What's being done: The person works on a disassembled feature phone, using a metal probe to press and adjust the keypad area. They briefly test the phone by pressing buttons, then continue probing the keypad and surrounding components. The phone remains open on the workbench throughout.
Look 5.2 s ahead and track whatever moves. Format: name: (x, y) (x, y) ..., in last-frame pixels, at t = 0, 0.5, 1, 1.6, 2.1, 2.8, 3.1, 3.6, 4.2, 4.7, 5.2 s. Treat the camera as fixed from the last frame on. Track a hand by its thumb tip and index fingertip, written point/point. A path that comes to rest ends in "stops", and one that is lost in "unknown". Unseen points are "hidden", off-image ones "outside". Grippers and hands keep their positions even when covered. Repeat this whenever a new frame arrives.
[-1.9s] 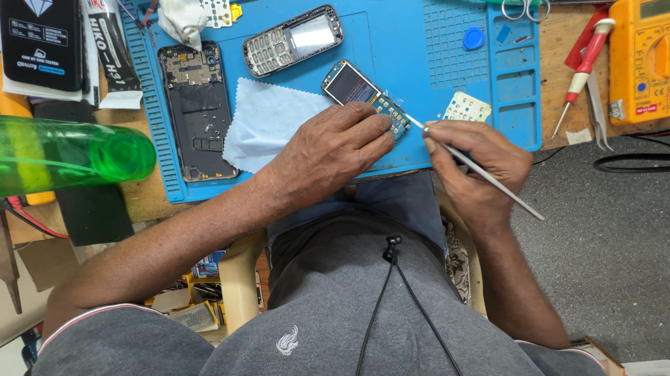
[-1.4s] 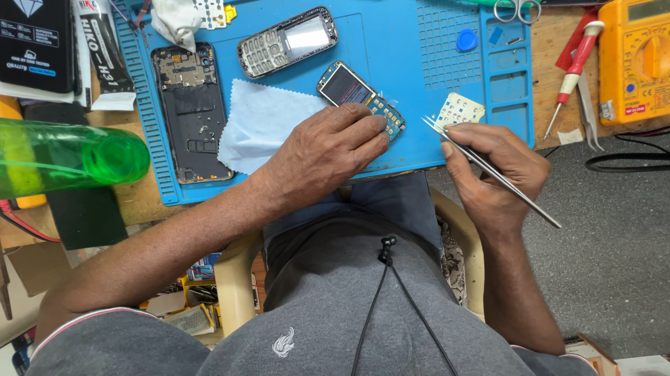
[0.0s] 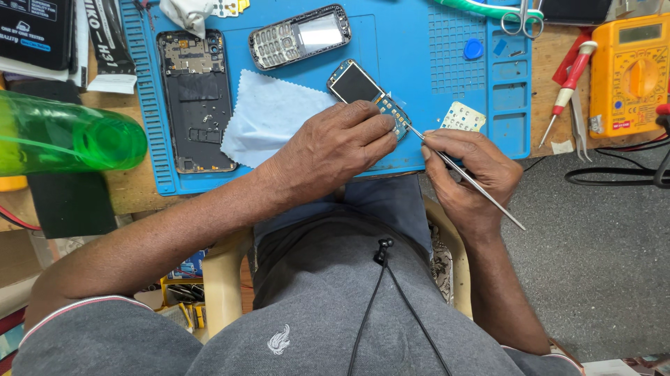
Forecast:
long metal tweezers: (466, 176) (467, 177) (466, 177) (465, 175) (464, 176) (465, 175) (471, 172) (466, 175) (466, 175) (527, 178) (500, 177)
right hand: (426, 149)/(430, 140) (426, 148)/(430, 141) (425, 147)/(431, 140) (424, 146)/(430, 138) (423, 147)/(428, 138) (425, 146)/(430, 137) (429, 145)/(435, 136) (425, 146)/(431, 137) (423, 145)/(429, 138) (474, 141)/(483, 133) (459, 146)/(468, 133)

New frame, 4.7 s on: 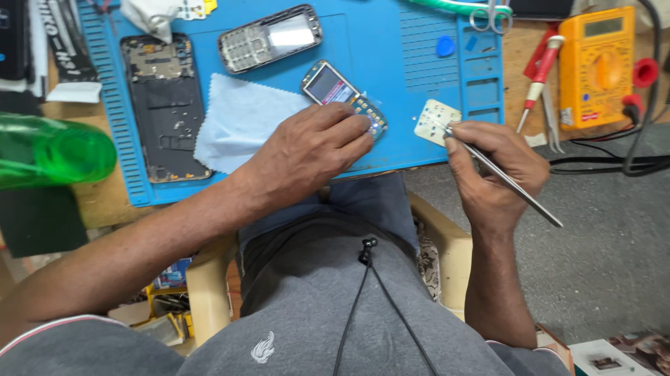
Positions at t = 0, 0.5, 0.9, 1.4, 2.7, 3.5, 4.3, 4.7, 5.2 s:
long metal tweezers: (499, 174) (474, 175) (475, 172) (481, 168) (455, 173) stops
right hand: (448, 140)/(456, 132) (433, 146)/(441, 133) (434, 144)/(441, 131) (437, 142)/(442, 128) (411, 148)/(416, 136) (417, 148)/(423, 133) stops

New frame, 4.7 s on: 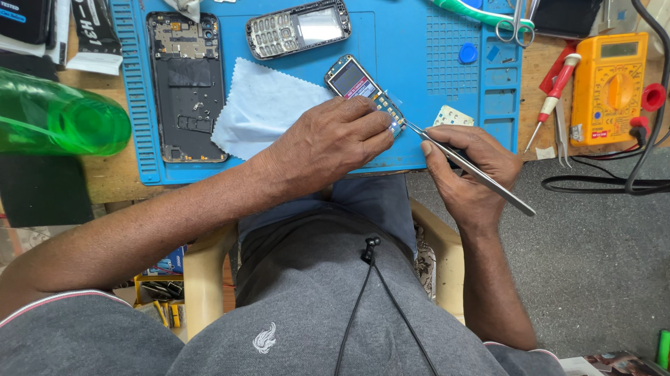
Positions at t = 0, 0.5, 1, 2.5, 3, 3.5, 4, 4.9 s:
long metal tweezers: (470, 168) (468, 169) (469, 165) (478, 157) (474, 161) (470, 162) stops

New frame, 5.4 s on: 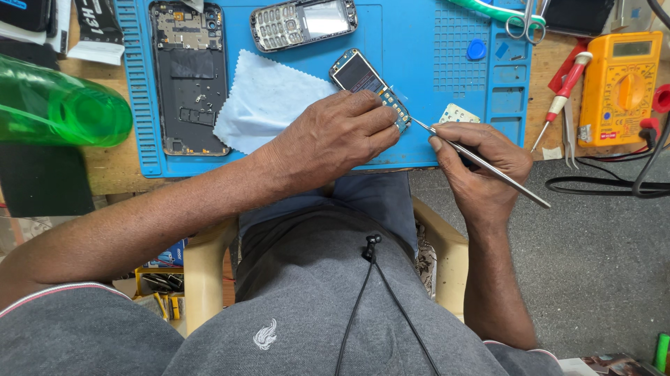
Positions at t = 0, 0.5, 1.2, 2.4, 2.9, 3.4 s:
long metal tweezers: (479, 162) (477, 162) (479, 162) (479, 165) (482, 163) (443, 149)
left hand: (375, 145)/(387, 129) (376, 144)/(388, 129) (375, 144)/(389, 128) (375, 145)/(387, 129) (374, 143)/(389, 126) (381, 140)/(400, 122)
right hand: (434, 140)/(441, 129) (432, 140)/(439, 129) (433, 140)/(440, 130) (434, 142)/(440, 133) (438, 139)/(445, 129) (402, 144)/(423, 128)

